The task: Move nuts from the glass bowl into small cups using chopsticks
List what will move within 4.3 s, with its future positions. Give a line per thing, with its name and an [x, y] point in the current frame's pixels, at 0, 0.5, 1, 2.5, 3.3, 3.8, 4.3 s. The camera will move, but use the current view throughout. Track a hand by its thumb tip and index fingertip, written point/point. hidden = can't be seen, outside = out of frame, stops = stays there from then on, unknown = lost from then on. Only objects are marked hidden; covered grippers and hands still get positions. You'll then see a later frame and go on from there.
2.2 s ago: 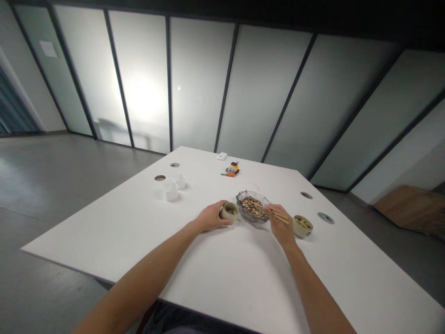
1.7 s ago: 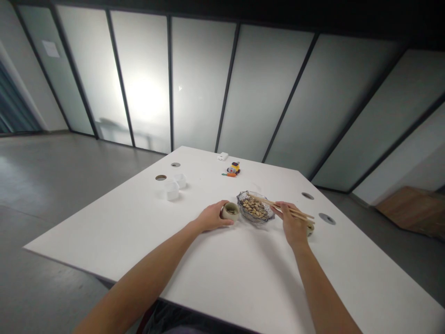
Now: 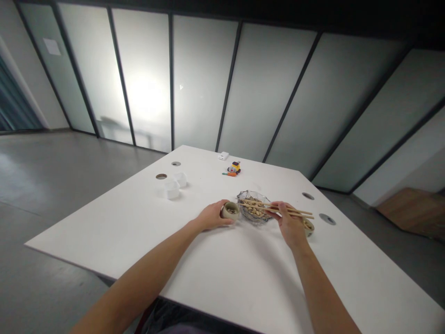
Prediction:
right hand: [281, 202]/[273, 206] [267, 206]/[263, 208] [273, 204]/[269, 208] [283, 201]/[277, 206] [264, 206]/[262, 207] [276, 203]/[271, 206] [279, 202]/[271, 208]

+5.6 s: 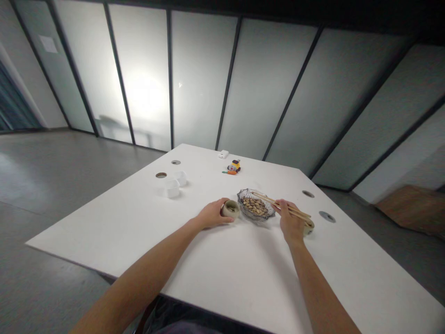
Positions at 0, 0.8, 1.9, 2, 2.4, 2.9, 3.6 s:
right hand: [281, 200]/[276, 204] [273, 204]/[270, 207] [271, 204]/[267, 205] [271, 204]/[268, 206] [278, 203]/[274, 205] [276, 200]/[270, 205] [271, 202]/[268, 204]

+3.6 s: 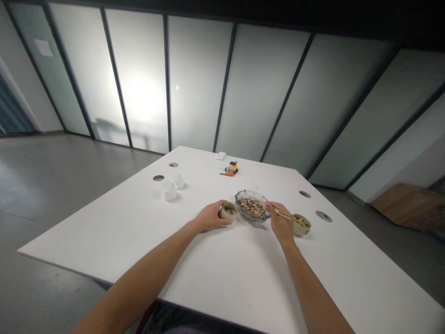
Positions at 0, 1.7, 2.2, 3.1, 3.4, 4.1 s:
right hand: [268, 203]/[265, 204] [263, 205]/[261, 208] [279, 200]/[275, 204] [270, 204]/[268, 205] [266, 205]/[264, 206] [278, 200]/[274, 204]

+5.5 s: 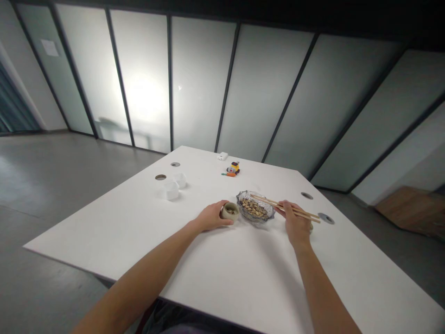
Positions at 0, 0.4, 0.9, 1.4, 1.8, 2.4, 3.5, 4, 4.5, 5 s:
right hand: [284, 201]/[279, 204] [282, 201]/[276, 206] [276, 205]/[273, 209] [286, 200]/[280, 205] [285, 200]/[282, 205] [282, 202]/[280, 207] [276, 206]/[274, 209] [278, 201]/[272, 205] [283, 202]/[281, 207] [274, 206]/[273, 210]

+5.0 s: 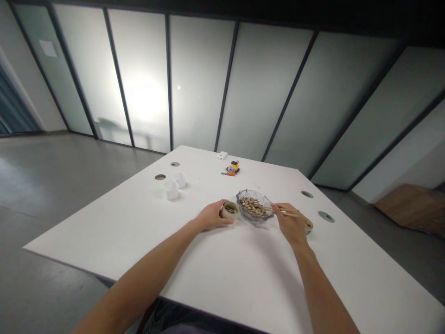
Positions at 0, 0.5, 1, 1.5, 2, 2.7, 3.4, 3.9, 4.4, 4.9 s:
right hand: [274, 204]/[273, 209] [276, 204]/[274, 207] [277, 203]/[276, 208] [277, 200]/[274, 204] [281, 202]/[279, 206] [278, 203]/[277, 210] [284, 201]/[282, 208] [284, 198]/[277, 206] unknown

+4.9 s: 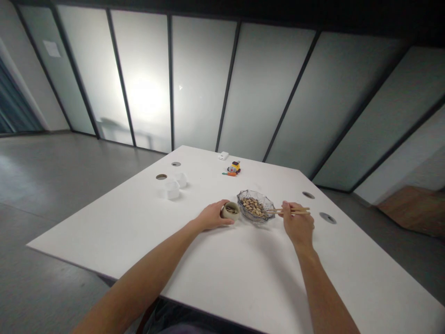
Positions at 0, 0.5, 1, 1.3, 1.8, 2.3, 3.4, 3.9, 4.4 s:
right hand: [284, 202]/[282, 208] [284, 202]/[282, 210] [281, 203]/[280, 210] [277, 205]/[276, 210] [275, 205]/[274, 210] [276, 205]/[275, 210] [279, 204]/[277, 208] [283, 200]/[277, 205] [279, 202]/[276, 205]

